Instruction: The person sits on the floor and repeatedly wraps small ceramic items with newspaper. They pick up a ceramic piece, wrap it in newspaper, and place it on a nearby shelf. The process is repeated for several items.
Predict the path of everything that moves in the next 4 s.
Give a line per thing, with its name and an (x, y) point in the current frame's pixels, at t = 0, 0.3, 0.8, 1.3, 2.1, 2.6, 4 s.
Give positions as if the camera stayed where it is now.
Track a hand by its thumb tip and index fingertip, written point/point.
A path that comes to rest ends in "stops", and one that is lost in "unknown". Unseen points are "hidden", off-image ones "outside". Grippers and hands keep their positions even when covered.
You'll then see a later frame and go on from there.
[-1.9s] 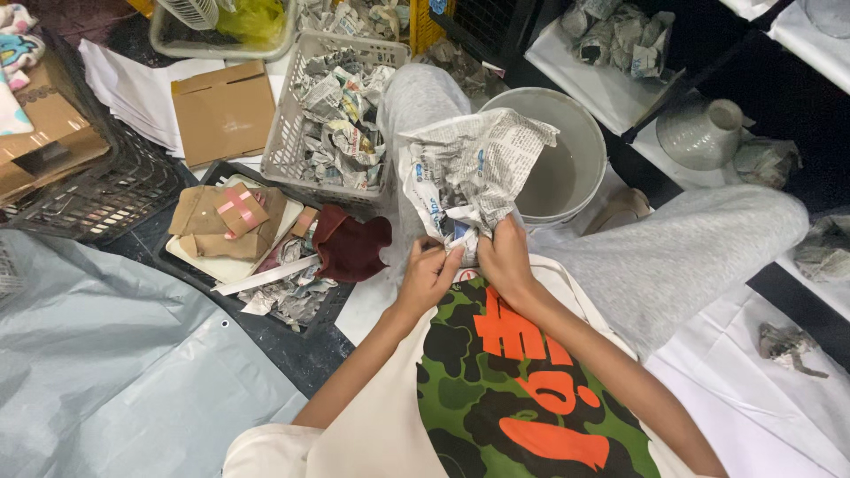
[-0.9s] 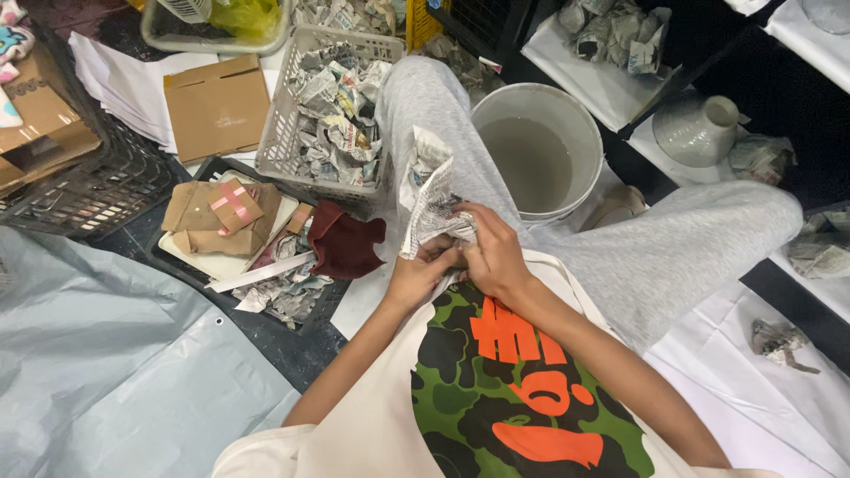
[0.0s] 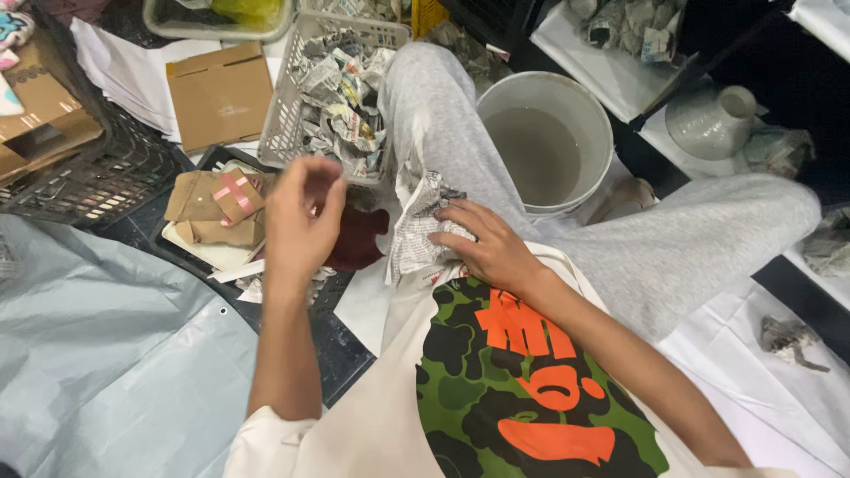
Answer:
small newspaper-wrapped item: (425, 232) (431, 213) (467, 200) (474, 212) (499, 242) (510, 237) (506, 270)
left hand: (343, 185)/(335, 174) (391, 165)/(404, 113) (452, 199)/(459, 184) (453, 222)/(455, 205) (491, 229)/(486, 235) (493, 277)/(493, 231) (498, 279)/(488, 274)
right hand: (459, 250)/(436, 232) (439, 269)/(447, 230) (459, 246)/(481, 189) (466, 235)/(489, 189) (516, 226)/(479, 216) (531, 203)/(486, 208) (510, 237)/(502, 253)

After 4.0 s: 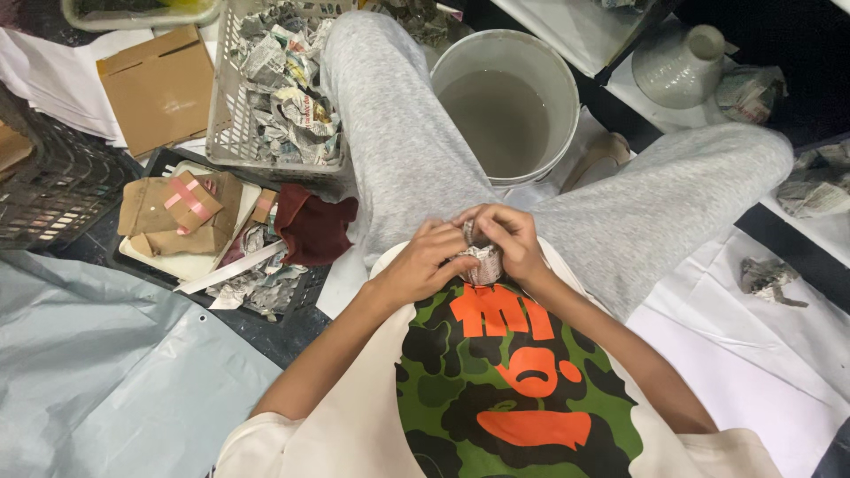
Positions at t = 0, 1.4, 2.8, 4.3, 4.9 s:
small newspaper-wrapped item: (481, 255) (485, 188) (506, 194) (556, 77) (590, 58)
left hand: (474, 266)/(463, 261) (478, 144)/(487, 160) (543, 137)/(560, 150) (522, 5)/(528, 55) (541, 18)/(548, 47)
right hand: (482, 221)/(475, 237) (490, 190)/(506, 152) (548, 152)/(549, 161) (543, 41)/(589, 20) (568, 18)/(625, 3)

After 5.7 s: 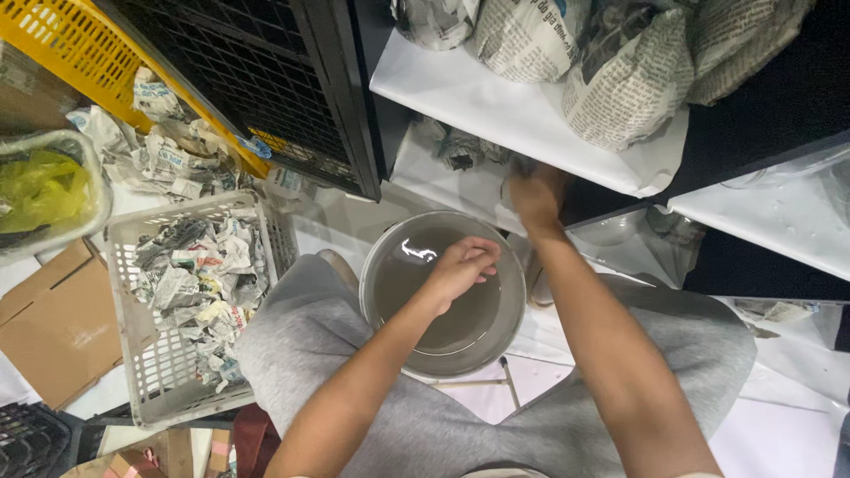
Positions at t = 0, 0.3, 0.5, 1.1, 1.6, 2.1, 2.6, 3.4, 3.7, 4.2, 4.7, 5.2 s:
crumpled newspaper piece with blue lettering: hidden hidden hidden hidden hidden hidden (231, 278) (213, 338) (179, 383) (219, 361) (258, 327) (224, 332)
newspaper sheet with green and yellow panels: (209, 275) (209, 275) (209, 275) (209, 275) (209, 275) (209, 275) (209, 275) (209, 275) (209, 275) (209, 275) (209, 275) (181, 289)
left hand: (495, 253)/(495, 250) (496, 259)/(495, 246) (500, 259)/(495, 242) (503, 275)/(498, 255) (465, 276)/(455, 280) (270, 355)/(255, 332) (246, 308)/(236, 294) (200, 369)/(125, 371) (188, 409)/(153, 391) (248, 408)/(221, 368) (229, 334)/(230, 309) (218, 309)/(201, 308)
right hand: (514, 165)/(546, 141) (528, 156)/(546, 142) (509, 152)/(527, 134) (512, 194)/(520, 140) (487, 188)/(493, 166) (318, 314)/(313, 306) (211, 400)/(208, 389) (217, 388)/(208, 377) (215, 392)/(204, 380) (215, 410)/(172, 395) (206, 393)/(199, 375) (202, 388)/(197, 366)

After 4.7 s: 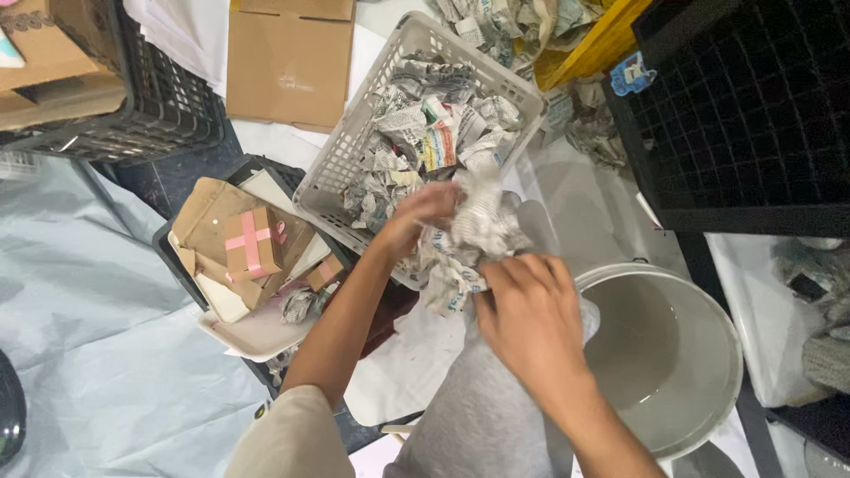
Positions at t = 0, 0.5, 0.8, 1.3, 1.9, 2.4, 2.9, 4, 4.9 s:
crumpled newspaper piece with blue lettering: (471, 232) (476, 224) (475, 231) (414, 166) (506, 105) stops
newspaper sheet with green and yellow panels: (433, 138) (413, 124) (361, 140) (348, 214) (346, 290) (446, 365) (484, 390) (605, 462) (552, 350)
left hand: (441, 211)/(452, 188) (424, 168)/(412, 154) (356, 167)/(332, 155) (314, 238)/(296, 218) (295, 327)/(272, 324) (349, 326)/(356, 307) (387, 341)/(397, 318) outside/(442, 374) (420, 342)/(386, 243)
right hand: (478, 295)/(485, 274) (476, 286)/(484, 260) (479, 282)/(483, 257) (456, 246)/(419, 189) (371, 280)/(374, 223) (525, 395)/(522, 351) (599, 466)/(620, 390) outside (699, 443)/(696, 425)

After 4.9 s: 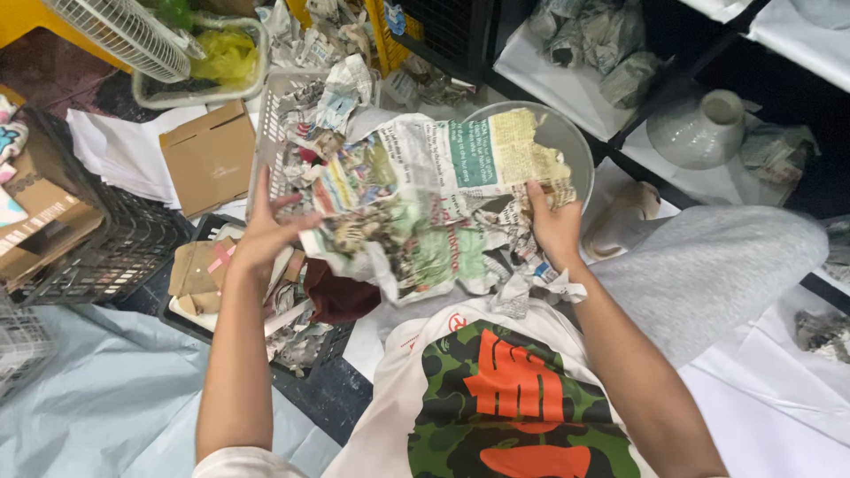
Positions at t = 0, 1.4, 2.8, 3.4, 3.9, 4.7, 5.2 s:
newspaper sheet with green and yellow panels: (432, 206) (427, 203) (428, 205) (414, 207) (396, 197) (393, 219) (399, 205)
left hand: (314, 223)/(260, 171) (360, 281)/(329, 208) (368, 325)/(399, 306) (356, 329)/(373, 315) (391, 327)/(409, 299) (423, 341)/(425, 291) (384, 339)/(388, 328)
right hand: (532, 185)/(533, 182) (519, 240)/(552, 186) (610, 216)/(603, 207) (558, 290)/(563, 240) outside outside (759, 191)/outside

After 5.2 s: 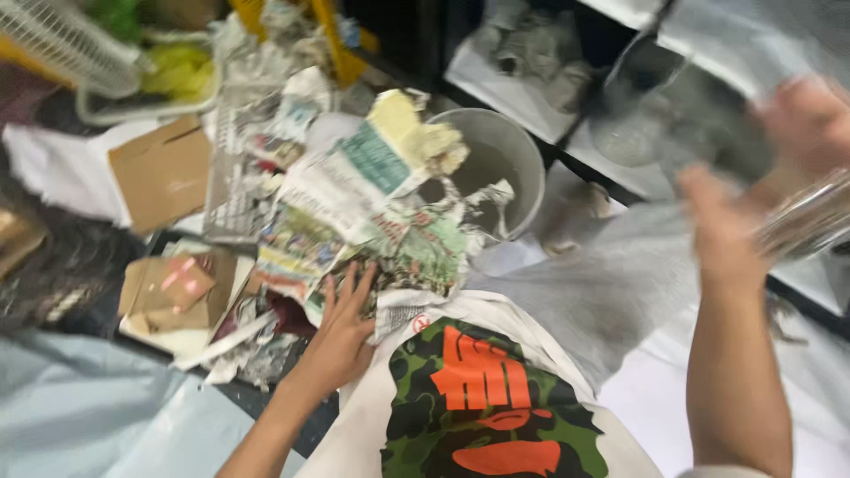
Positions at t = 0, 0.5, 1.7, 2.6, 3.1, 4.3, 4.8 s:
newspaper sheet with green and yellow panels: (372, 212) (357, 215) (369, 228) (337, 240) (342, 252) (353, 238) (355, 229)
clear drinking glass: (790, 219) (346, 260) (366, 311) (369, 302) (364, 322) (357, 301) (363, 290)
left hand: (367, 345)/(370, 334) (369, 362)/(372, 355) (323, 306)/(267, 297) (331, 289)/(335, 273) (330, 306)/(349, 286) (296, 286)/(316, 282) (310, 280)/(308, 279)
right hand: (687, 167)/(802, 110) (381, 286)/(366, 290) (393, 324)/(378, 333) (453, 348)/(431, 323) (420, 295)/(417, 282) (401, 303)/(391, 273) (399, 283)/(401, 260)

